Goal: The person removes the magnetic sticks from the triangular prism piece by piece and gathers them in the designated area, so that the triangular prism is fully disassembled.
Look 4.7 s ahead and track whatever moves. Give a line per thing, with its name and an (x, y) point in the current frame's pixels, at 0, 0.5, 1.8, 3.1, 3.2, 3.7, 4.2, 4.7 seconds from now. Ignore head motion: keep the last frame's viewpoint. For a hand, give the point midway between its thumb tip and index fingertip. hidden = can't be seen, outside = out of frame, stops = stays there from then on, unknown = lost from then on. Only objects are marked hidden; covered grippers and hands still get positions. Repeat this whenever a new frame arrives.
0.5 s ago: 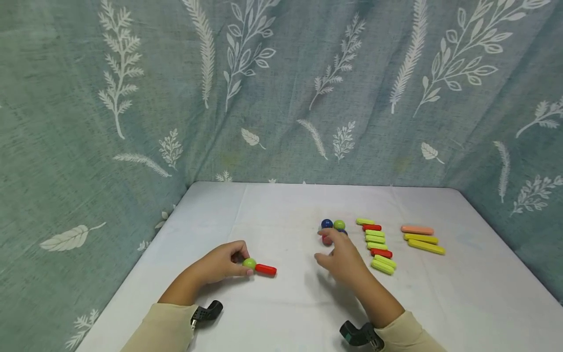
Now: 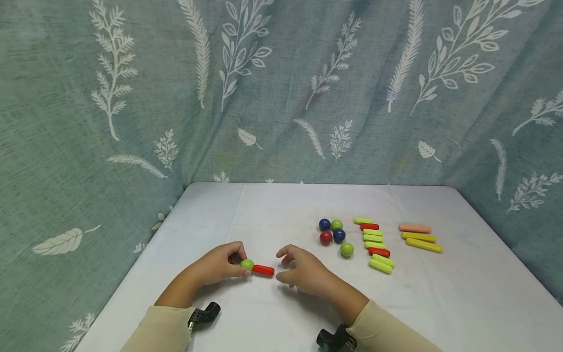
short red magnetic stick: (263, 270) (263, 271) (266, 273) (291, 269) (295, 268) (314, 268) (335, 268) (357, 269)
right hand: (266, 267) (256, 274) (257, 272) (283, 269) (287, 269) (306, 268) (328, 268) (350, 269)

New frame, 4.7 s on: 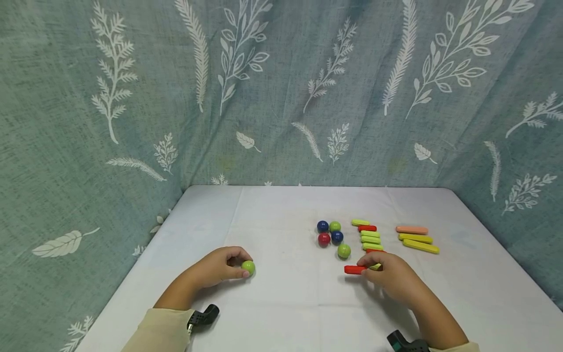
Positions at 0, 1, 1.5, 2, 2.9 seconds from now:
short red magnetic stick: (355, 270) (386, 272) stops
green magnetic ball: (248, 268) (248, 267) (250, 266) (272, 266) (326, 253)
left hand: (240, 268) (240, 268) (242, 267) (264, 267) (314, 254)
right hand: (348, 270) (378, 270) (378, 274) (378, 267) (374, 263)

